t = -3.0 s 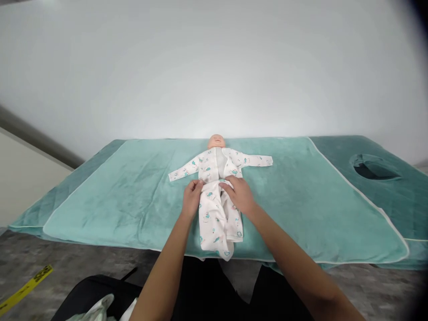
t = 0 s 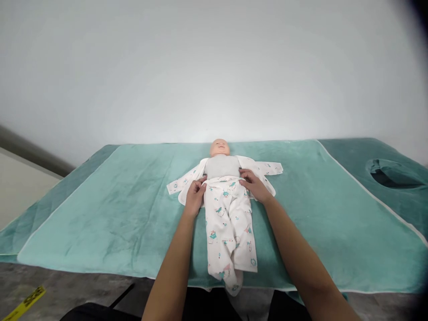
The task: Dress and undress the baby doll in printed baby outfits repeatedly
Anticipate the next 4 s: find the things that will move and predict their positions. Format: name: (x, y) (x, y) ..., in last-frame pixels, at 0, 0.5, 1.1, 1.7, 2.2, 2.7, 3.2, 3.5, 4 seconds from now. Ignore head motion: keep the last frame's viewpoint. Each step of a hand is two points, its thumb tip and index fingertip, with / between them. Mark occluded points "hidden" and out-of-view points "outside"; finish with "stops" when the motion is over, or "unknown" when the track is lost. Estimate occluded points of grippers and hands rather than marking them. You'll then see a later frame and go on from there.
white printed baby pants: (229, 227) (229, 220) (230, 220) (230, 212) (229, 213) stops
left hand: (206, 184)/(202, 189) (206, 170)/(203, 174) (210, 173)/(210, 172) (210, 163)/(209, 165) (208, 174)/(207, 181) (208, 189)/(207, 184) (209, 183)/(201, 182) (206, 185)/(202, 182) (207, 179)/(202, 178)
right hand: (240, 181)/(241, 181) (241, 173)/(241, 177) (241, 167)/(240, 174) (233, 163)/(240, 167) (239, 168)/(241, 172) (241, 177)/(239, 175) (240, 173)/(245, 173) (237, 172)/(239, 167) (238, 172)/(237, 171)

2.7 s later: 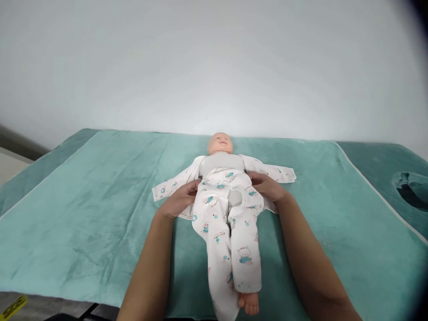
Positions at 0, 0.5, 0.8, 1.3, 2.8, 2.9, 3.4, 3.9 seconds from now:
white printed baby pants: (228, 228) (227, 226) (228, 226) (224, 227) (225, 221) (229, 220) (226, 218) (225, 218)
left hand: (203, 200)/(203, 193) (205, 191)/(195, 190) (201, 193)/(196, 189) (203, 187)/(197, 185) (196, 162)/(200, 165) (198, 160)/(202, 165) (200, 167)/(202, 167) (198, 178)/(198, 172)
right hand: (247, 189)/(245, 185) (245, 181)/(251, 181) (242, 180)/(244, 173) (243, 180)/(242, 178) (243, 163)/(244, 164) (244, 160)/(245, 162) (237, 161)/(240, 165) (242, 171)/(241, 173)

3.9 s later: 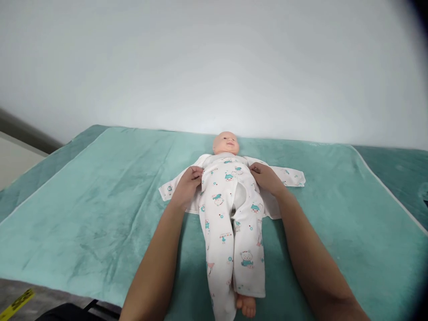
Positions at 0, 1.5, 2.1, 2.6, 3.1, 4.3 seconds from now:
baby doll: (226, 144) (225, 140) (227, 139) (230, 149) (232, 154) (232, 154)
white printed baby pants: (231, 223) (230, 220) (228, 216) (226, 220) (227, 232) (243, 319)
left hand: (204, 179)/(204, 174) (209, 172)/(213, 169) (210, 171)/(213, 167) (208, 185)/(210, 180) (196, 246)/(197, 230) outside
right hand: (250, 174)/(249, 176) (239, 180)/(234, 169) (240, 179)/(235, 172) (252, 190)/(245, 184) (261, 234)/(257, 230) outside

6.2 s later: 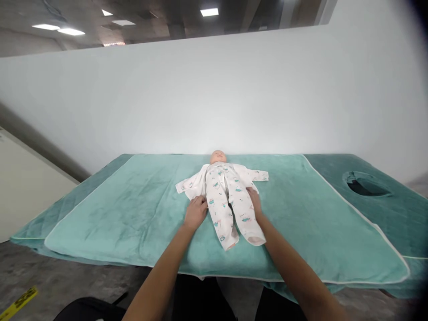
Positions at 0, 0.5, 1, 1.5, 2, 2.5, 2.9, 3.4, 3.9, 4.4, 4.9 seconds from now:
left hand: (207, 205)/(209, 207) (208, 211)/(207, 215) (192, 197)/(189, 196) (188, 200)/(187, 196) (187, 197)/(186, 193) (230, 201)/(235, 196) (216, 177)/(218, 175) (219, 163)/(220, 164) (220, 159)/(223, 158) stops

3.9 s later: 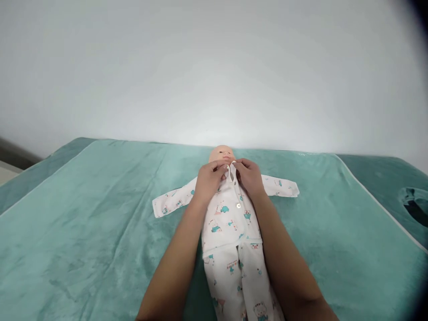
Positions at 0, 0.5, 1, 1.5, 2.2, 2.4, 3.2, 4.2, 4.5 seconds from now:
right hand: (233, 164)/(232, 169) (232, 166)/(230, 171) (228, 174)/(230, 172) (227, 176)/(229, 173) (227, 174)/(232, 175) (227, 174)/(232, 176) (229, 169)/(234, 175) (227, 174)/(231, 175) (230, 198)/(235, 191)

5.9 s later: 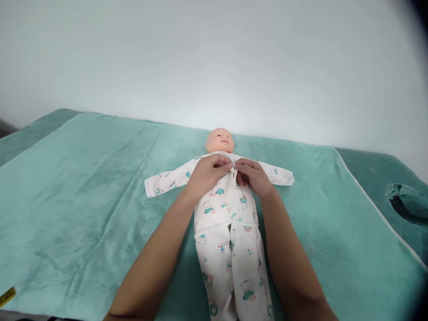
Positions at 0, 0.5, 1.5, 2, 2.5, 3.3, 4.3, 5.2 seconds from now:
left hand: (234, 165)/(231, 170) (234, 162)/(231, 166) (232, 166)/(231, 168) (228, 171)/(231, 168) (227, 170)/(231, 168) (224, 170)/(226, 176) (227, 194)/(220, 201) (238, 189)/(232, 197)
right hand: (235, 166)/(235, 173) (234, 165)/(236, 174) (230, 174)/(234, 169) (229, 174)/(235, 169) (230, 172)/(234, 169) (230, 171)/(232, 171) (235, 196)/(241, 196) (237, 185)/(239, 193)

